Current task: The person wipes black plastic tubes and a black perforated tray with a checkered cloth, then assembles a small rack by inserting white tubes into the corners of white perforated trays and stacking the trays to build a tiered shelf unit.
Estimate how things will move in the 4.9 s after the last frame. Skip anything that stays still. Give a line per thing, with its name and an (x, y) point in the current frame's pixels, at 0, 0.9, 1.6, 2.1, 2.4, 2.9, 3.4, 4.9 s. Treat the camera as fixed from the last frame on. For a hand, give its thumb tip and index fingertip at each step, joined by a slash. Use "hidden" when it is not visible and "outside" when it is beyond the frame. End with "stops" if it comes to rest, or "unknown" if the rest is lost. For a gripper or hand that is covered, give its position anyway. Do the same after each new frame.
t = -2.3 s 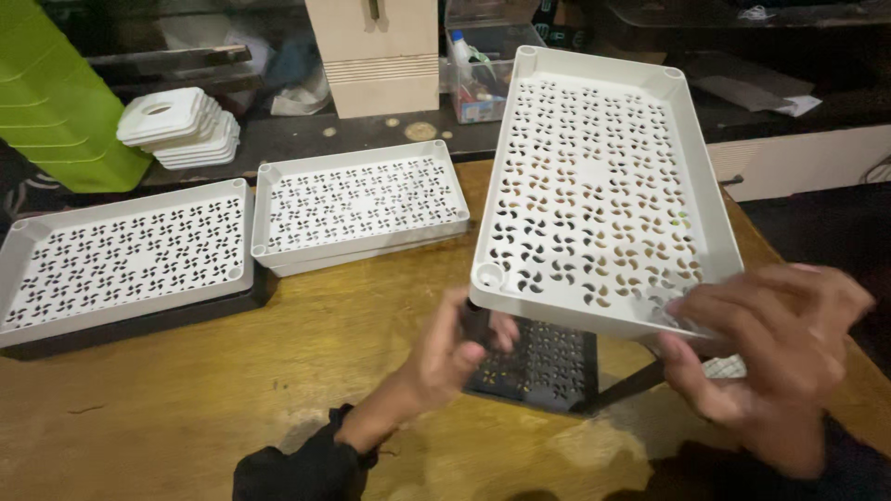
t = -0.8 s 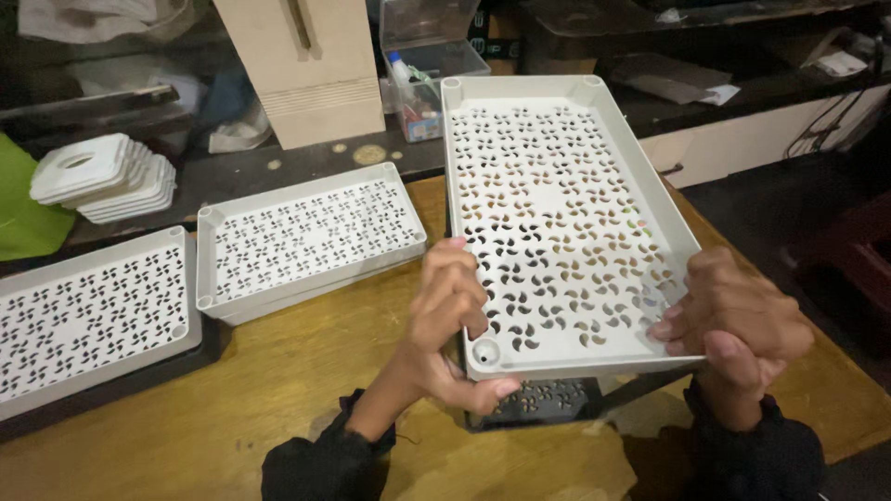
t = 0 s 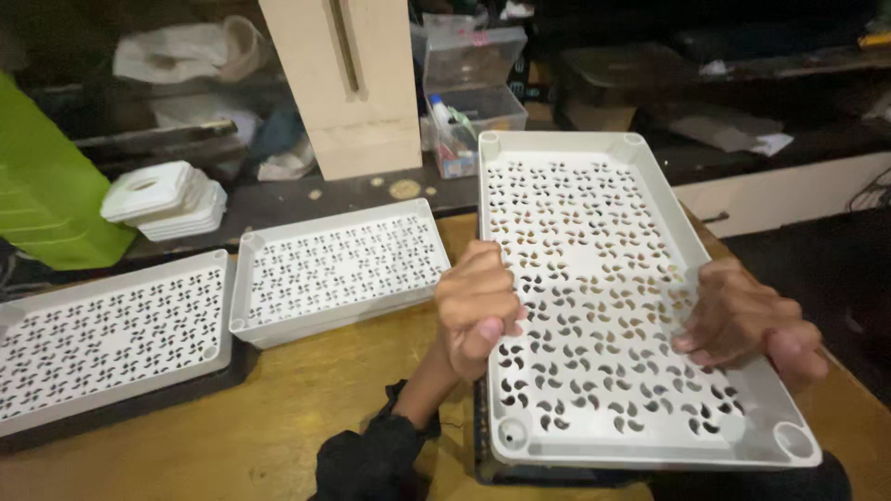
rack with white top tray, black posts and black base: (599, 285) (606, 300) (598, 291) (606, 277) (597, 282) (598, 219) (609, 196) (557, 198)
white perforated tray: (341, 267) (341, 267) (341, 267) (341, 267) (341, 267) (341, 267) (341, 267) (348, 295)
left hand: (494, 316)/(505, 323) (479, 163)/(496, 183) (458, 200)/(461, 163) outside/(563, 484) outside/(559, 464) (574, 412)/(545, 386) (559, 378)/(546, 352) (315, 353)/(312, 334)
right hand: (790, 358)/(715, 357) (668, 139)/(656, 164) (656, 154)/(619, 145) (660, 212)/(658, 204) (648, 231)/(648, 227) (649, 217)/(646, 216) (676, 203)/(662, 213) (379, 343)/(360, 322)

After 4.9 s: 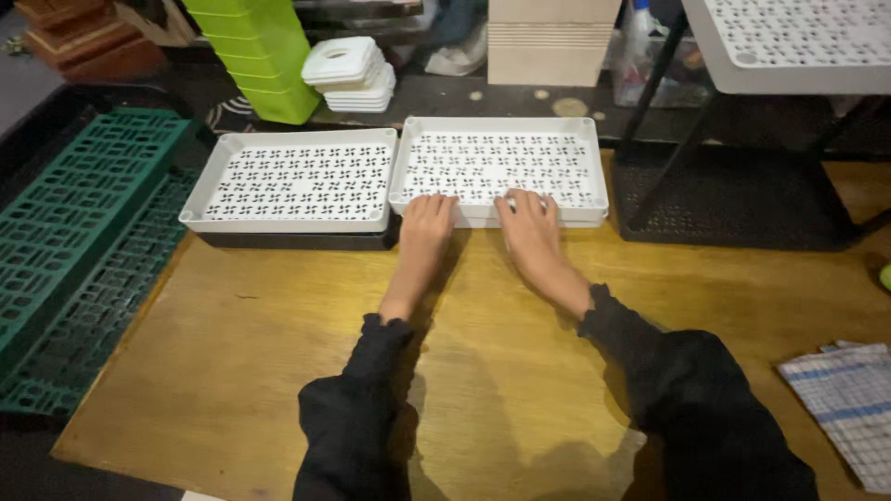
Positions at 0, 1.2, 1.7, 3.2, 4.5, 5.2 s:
white perforated tray: (498, 166) (550, 321) (552, 331) (556, 332) (559, 331) (564, 332)
white plastic tube: hidden hidden hidden (508, 192) (435, 188) (434, 193)
left hand: (449, 215)/(453, 196) (491, 400)/(498, 385) (527, 417)/(525, 373) (447, 258)/(458, 249) (459, 269)/(455, 259) (460, 267)/(457, 258)
right hand: (508, 224)/(497, 198) (574, 410)/(596, 400) (557, 358)/(573, 332) (514, 167)/(525, 203) (419, 178)/(442, 209) (420, 203)/(419, 206)

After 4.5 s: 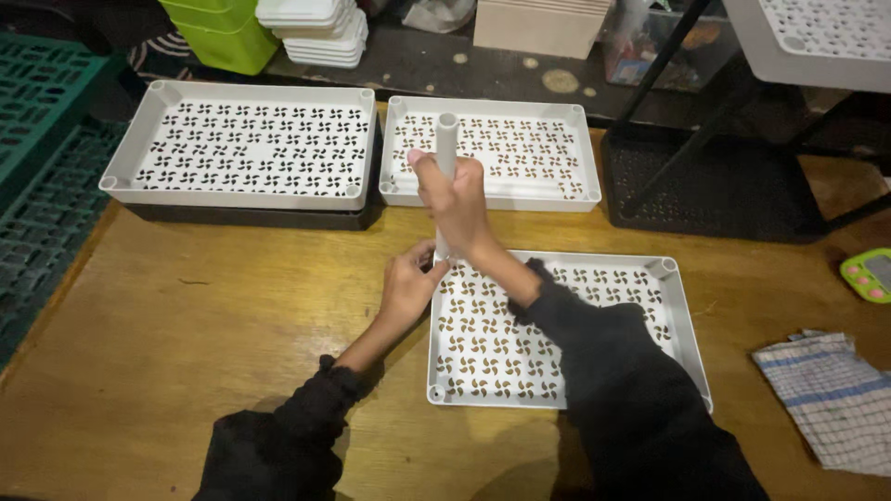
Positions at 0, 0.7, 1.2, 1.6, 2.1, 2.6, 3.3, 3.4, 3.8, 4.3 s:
white perforated tray: (550, 331) (555, 332) (558, 336) (549, 337) (549, 337) (548, 328) (564, 316) (563, 320) stops
white plastic tube: hidden hidden hidden hidden (482, 187) (511, 156) (502, 319) (498, 327) (453, 333) (430, 365)
left hand: (449, 265)/(444, 253) (452, 264)/(447, 252) (442, 258)/(428, 234) (429, 173)/(426, 159) (446, 165)/(451, 157) (427, 240)/(423, 216) (443, 258)/(442, 241) stops
right hand: (414, 166)/(440, 204) (417, 197)/(413, 198) (459, 183)/(457, 171) (469, 185)/(464, 170) (468, 190)/(472, 175) (505, 168)/(511, 155) (478, 320)/(505, 353) (472, 331)/(501, 362) (430, 361)/(460, 377) (401, 387)/(442, 391)

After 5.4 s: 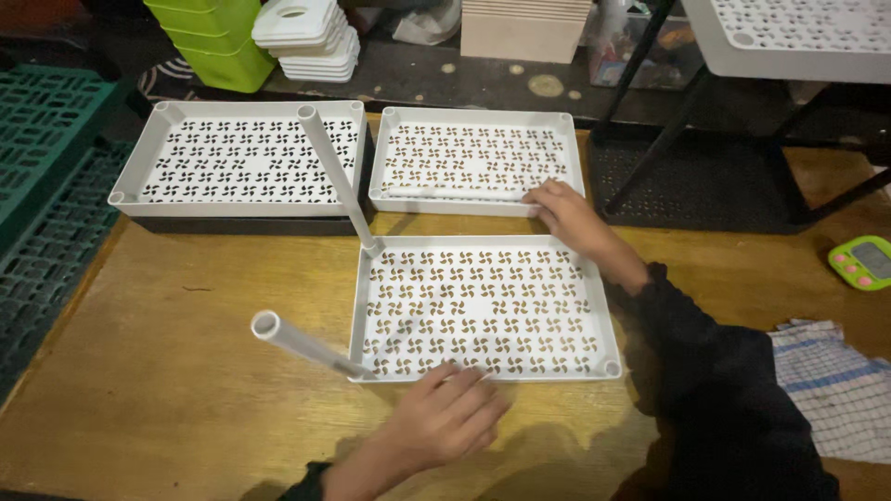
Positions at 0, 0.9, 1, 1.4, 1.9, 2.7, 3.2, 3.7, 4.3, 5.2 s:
white perforated tray: (480, 308) (475, 318) (475, 318) (464, 310) (461, 306) (466, 311) (464, 307) (476, 310) (470, 310) (482, 300)
white plastic tube: hidden (465, 208) (464, 204) (534, 151) (709, 202) (648, 183) (643, 181) (664, 168) stops
white plastic tube: hidden hidden hidden hidden hidden hidden hidden hidden (479, 234) (522, 161)
left hand: (477, 417)/(487, 398) (501, 308)/(493, 265) (490, 277)/(476, 232) (479, 253)/(461, 213) (473, 253)/(457, 209) (560, 406)/(572, 367) (553, 395)/(567, 364) (555, 383)/(543, 363) (441, 241)/(425, 213) (460, 249)/(430, 194)
right hand: (534, 212)/(527, 202) (464, 220)/(456, 202) (464, 217)/(455, 199) (519, 167)/(518, 151) (680, 192)/(675, 228) (600, 200)/(623, 222) (604, 189)/(658, 171) (455, 233)/(457, 209) (449, 234)/(458, 227) (500, 170)/(514, 162)

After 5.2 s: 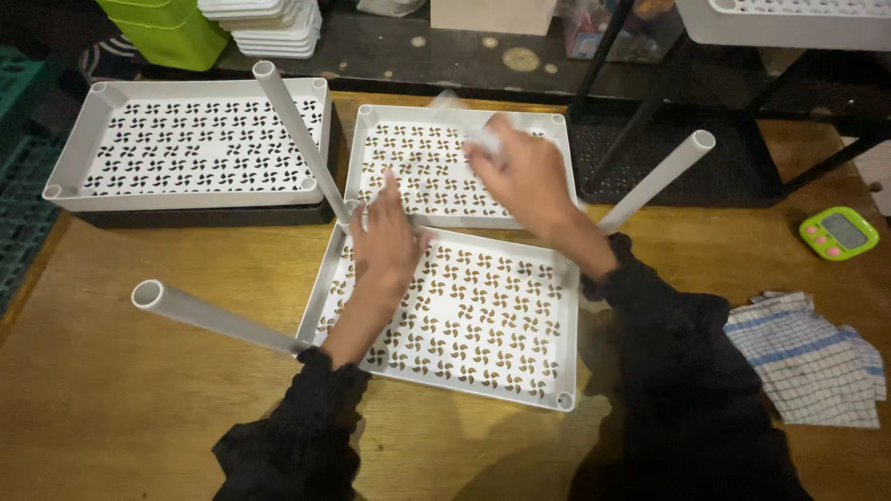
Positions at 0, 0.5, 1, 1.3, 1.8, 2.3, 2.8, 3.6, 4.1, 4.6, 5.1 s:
white perforated tray: (445, 310) (445, 310) (473, 275) (474, 278) (473, 280) (465, 320) stops
white perforated tray: (459, 166) (459, 166) (459, 166) (459, 166) (459, 166) (459, 166) (448, 160) (450, 140) (436, 97) (445, 34) (458, 80)
white plastic tube: (223, 320) (223, 320) (223, 320) (223, 320) (223, 320) (223, 320) (223, 320) (223, 320) (223, 320) (223, 320) (274, 340)
white plastic tube: (490, 143) (705, 196) (712, 321) (687, 354) (652, 342) (650, 322) (652, 335) stops
left hand: (432, 238)/(398, 181) (455, 214)/(460, 196) (525, 369)/(535, 350) (517, 371)/(537, 354) (518, 376)/(532, 358) (495, 299)/(494, 285) (432, 200)/(439, 194) (434, 162)/(433, 166) (485, 246)/(494, 210) (231, 274)/(165, 239) (216, 302)/(253, 307)
right hand: (468, 154)/(482, 145) (704, 200)/(678, 238) (709, 308)/(710, 341) (663, 349)/(682, 369) (618, 331)/(632, 363) (690, 351)/(622, 342) (549, 203)/(545, 200) (461, 191)/(459, 167) (463, 156)/(459, 142) (501, 124)/(499, 106) (558, 162)/(582, 137)

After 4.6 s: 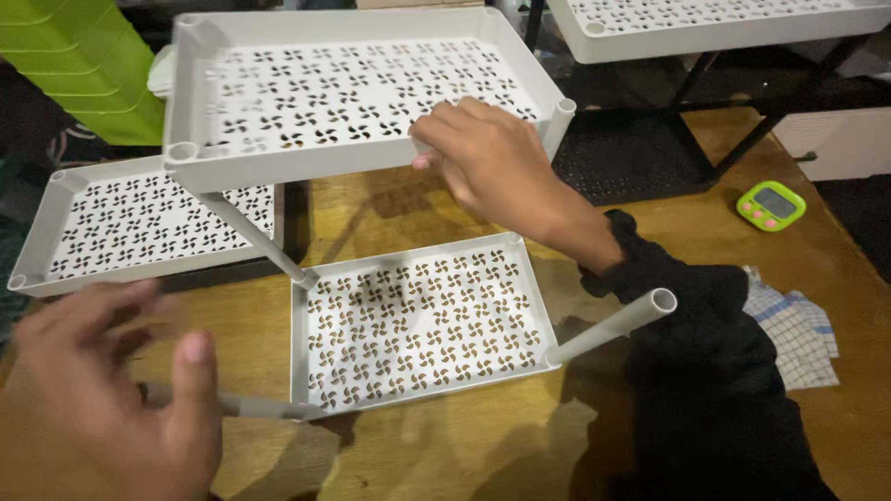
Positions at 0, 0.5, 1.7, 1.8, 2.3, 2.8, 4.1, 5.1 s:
white perforated tray: (365, 97) (361, 139) (438, 180) (440, 187) (451, 192) (460, 188) (437, 170) (456, 158)
white plastic tube: (251, 234) hidden hidden hidden hidden hidden hidden (270, 228)
white plastic tube: (234, 404) (246, 382) (274, 391) (274, 391) (274, 391) (278, 380) (248, 293) (271, 312)
left hand: (196, 325)/(133, 301) (187, 353)/(226, 355) (258, 176)/(233, 130) (259, 174)/(237, 130) (190, 181)/(194, 145) (301, 372)/(256, 333) (282, 298)/(282, 294) (214, 200)/(253, 173)
right hand: (433, 162)/(426, 148) (467, 191)/(483, 168) (558, 307)/(545, 259) (567, 309)/(548, 265) (559, 311)/(559, 281) (572, 309)/(555, 259) (543, 270)/(580, 227) (539, 288)/(572, 257)

